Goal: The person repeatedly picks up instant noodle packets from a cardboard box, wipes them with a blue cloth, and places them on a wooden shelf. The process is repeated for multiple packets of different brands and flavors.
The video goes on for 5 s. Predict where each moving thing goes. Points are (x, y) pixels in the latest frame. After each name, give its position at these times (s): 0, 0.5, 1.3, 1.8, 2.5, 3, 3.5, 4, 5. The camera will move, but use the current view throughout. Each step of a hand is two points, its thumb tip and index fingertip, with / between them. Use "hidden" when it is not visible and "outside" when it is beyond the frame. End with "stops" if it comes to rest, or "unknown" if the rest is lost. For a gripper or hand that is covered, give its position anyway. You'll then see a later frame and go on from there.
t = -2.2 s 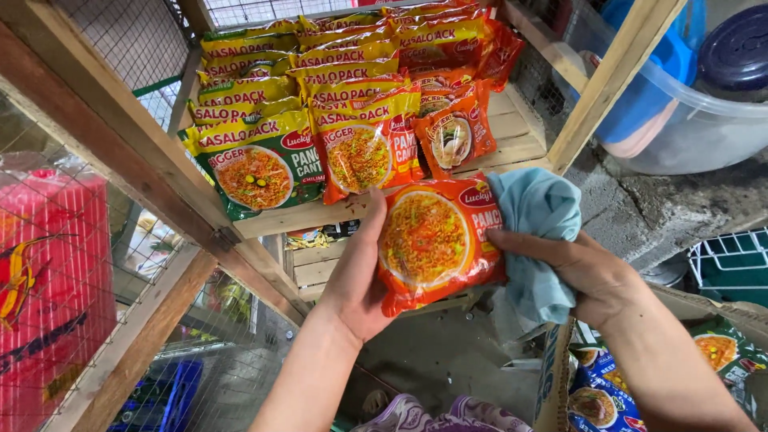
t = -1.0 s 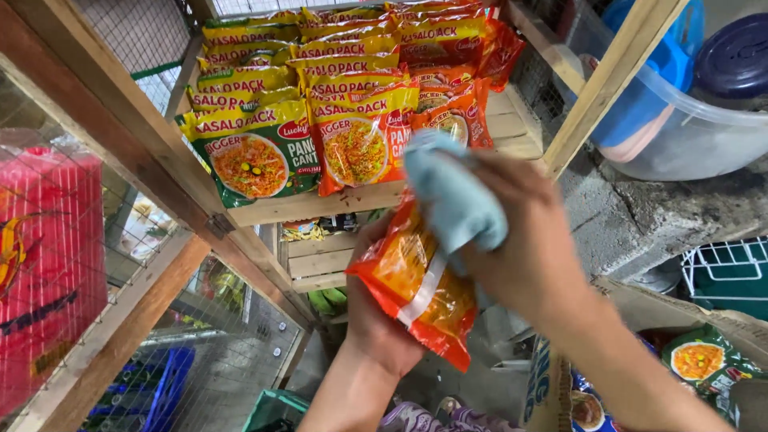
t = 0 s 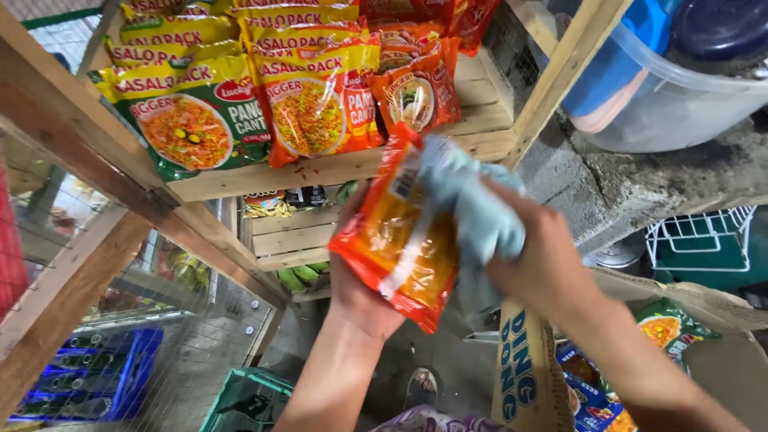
light blue cloth: (478, 218) (443, 239) (497, 193) (482, 203) (372, 140) (524, 167) (537, 156) (591, 120) (497, 14)
orange pancit canton packet: (398, 234) (389, 225) (402, 188) (368, 200) (323, 203) (363, 184) (415, 163) (477, 90) (463, 14)
orange chicken noodle packet: (416, 96) (416, 96) (416, 96) (416, 96) (416, 96) (416, 96) (416, 96) (416, 96) (412, 80)
left hand: (384, 182)/(444, 173) (383, 180)/(428, 177) (307, 153)/(371, 156) (310, 172)/(353, 171) (346, 166)/(342, 150) (325, 161)/(353, 151) (378, 123)/(392, 126) (427, 113)/(420, 104) (412, 67)/(421, 69)
right hand: (478, 255)/(464, 183) (433, 293)/(425, 209) (412, 223)/(436, 157) (436, 190)/(435, 172) (352, 171)/(370, 122) (496, 148)/(491, 148) (486, 163)/(495, 137) (535, 111)/(557, 107) (484, 34)/(503, 14)

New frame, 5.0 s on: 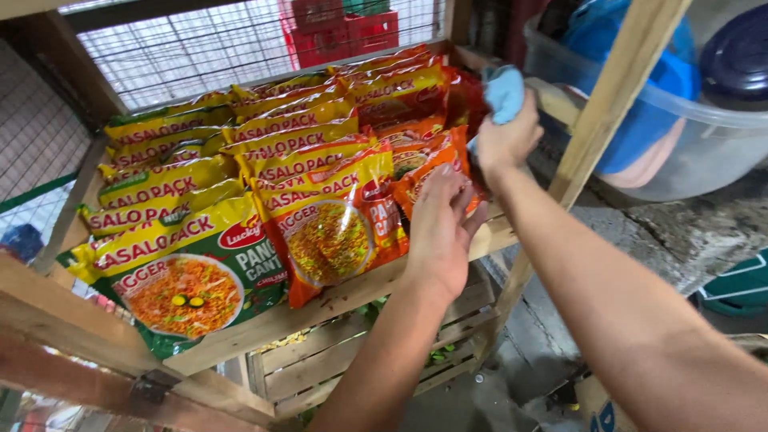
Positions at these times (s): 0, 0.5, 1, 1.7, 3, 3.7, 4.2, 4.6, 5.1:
light blue cloth: (503, 96) (495, 90) (487, 90) (542, 148) outside outside hidden outside outside
orange pancit canton packet: (470, 103) (458, 96) (451, 87) (466, 108) stops
orange pancit canton packet: hidden hidden hidden hidden outside outside outside outside (696, 396)
orange chicken noodle packet: (434, 178) (434, 172) (432, 171) (434, 178) hidden hidden hidden (441, 196) (441, 196)
left hand: (449, 168)/(452, 167) (439, 163)/(444, 163) (424, 160)/(432, 159) (453, 156)/(454, 160) outside outside outside outside (646, 342)/(748, 358)
right hand: (493, 116)/(509, 95) (480, 110)/(503, 96) (455, 97)/(471, 99) (533, 155)/(544, 134) outside outside outside outside outside/(718, 392)

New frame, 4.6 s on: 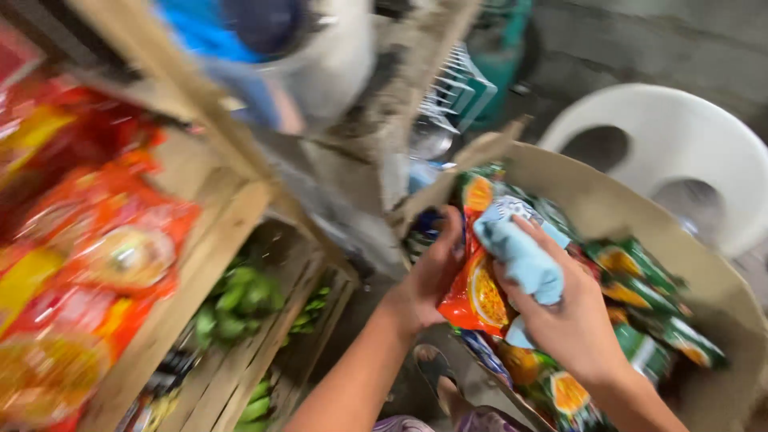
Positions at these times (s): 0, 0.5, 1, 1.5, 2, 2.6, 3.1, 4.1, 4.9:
light blue cloth: (521, 250) (300, 349) outside outside outside outside (180, 383) outside (161, 384)
orange pancit canton packet: (478, 282) (313, 312) (214, 363) (167, 403) outside outside (115, 416) (201, 345) outside
left hand: (456, 213)/(521, 231) (271, 300)/(326, 268) (144, 398)/(198, 347) outside/(139, 380) outside/(88, 412) outside/(90, 413) outside/(112, 393) (126, 413)/(155, 364) outside/(128, 387)
right hand: (501, 279)/(506, 236) (324, 392)/(263, 340) outside outside outside outside (163, 425)/(140, 368) outside/(70, 430) (182, 406)/(151, 356)

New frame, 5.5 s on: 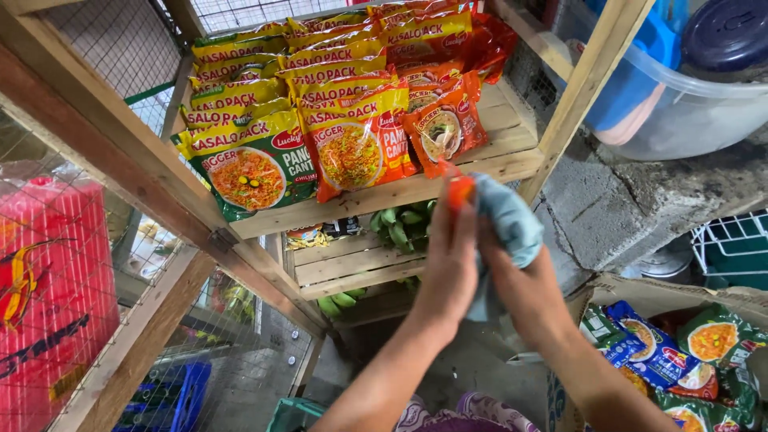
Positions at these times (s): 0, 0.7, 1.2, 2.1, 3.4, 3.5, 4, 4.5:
light blue cloth: (506, 230) (587, 197) (604, 129) (598, 136) (613, 124) (618, 127) (610, 137) (600, 128)
orange pancit canton packet: (460, 198) (519, 163) (526, 122) (531, 125) (522, 81) (517, 80) (520, 75) (525, 65)
left hand: (457, 207)/(447, 180) (513, 195)/(535, 176) (450, 150)/(462, 156) (425, 115)/(429, 152) (498, 101)/(496, 116) (495, 103)/(490, 118) (510, 76)/(502, 88) (556, 73)/(530, 50)
right hand: (472, 232)/(465, 214) (529, 162)/(541, 162) (562, 121)/(572, 96) (547, 112)/(564, 106) (585, 111)/(618, 104) (588, 112)/(624, 105) (579, 115)/(605, 120) (571, 104)/(607, 110)

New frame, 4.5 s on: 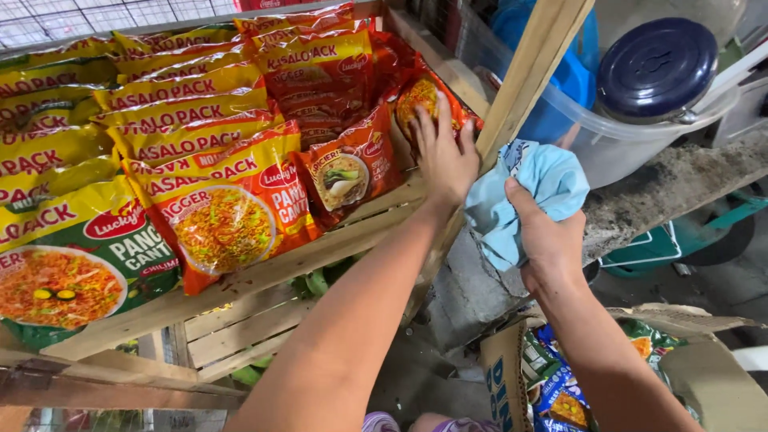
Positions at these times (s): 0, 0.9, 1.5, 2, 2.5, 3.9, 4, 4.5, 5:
light blue cloth: (526, 198) (596, 277) outside outside outside outside outside outside outside
red-orange noodle soup packet: hidden hidden hidden hidden hidden outside outside outside (432, 378)
left hand: (467, 121)/(435, 93) (446, 148)/(416, 108) (578, 390)/(581, 345) outside (644, 409)/(646, 398) outside outside (594, 334)/(668, 399) (344, 373)/(426, 373)
right hand: (493, 175)/(528, 172) (577, 256)/(588, 266) outside outside outside outside outside outside/(766, 382) outside

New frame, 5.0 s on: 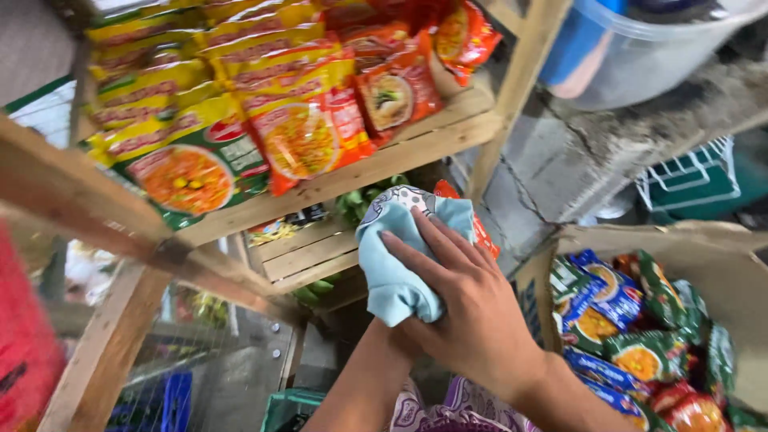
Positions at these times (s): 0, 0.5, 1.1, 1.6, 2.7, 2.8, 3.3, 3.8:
light blue cloth: (406, 252) (322, 283) (292, 270) (395, 191) (388, 206) (351, 208) (384, 201) (327, 267)
red-orange noodle soup packet: (466, 222) (387, 219) (370, 212) (349, 254) (339, 274) (337, 269) (338, 261) (357, 228)
left hand: (398, 219)/(461, 220) (329, 209)/(380, 202) (297, 204)/(352, 196) (299, 200)/(354, 193) (299, 217)/(353, 205) (304, 211)/(359, 200) (317, 193)/(372, 189) (321, 234)/(355, 231)
right hand: (404, 307)/(393, 226) (342, 334)/(296, 271) (324, 328)/(256, 268) (368, 198)/(369, 176) (378, 208)/(379, 191) (351, 246)/(346, 194) (391, 233)/(369, 175) (357, 316)/(301, 250)

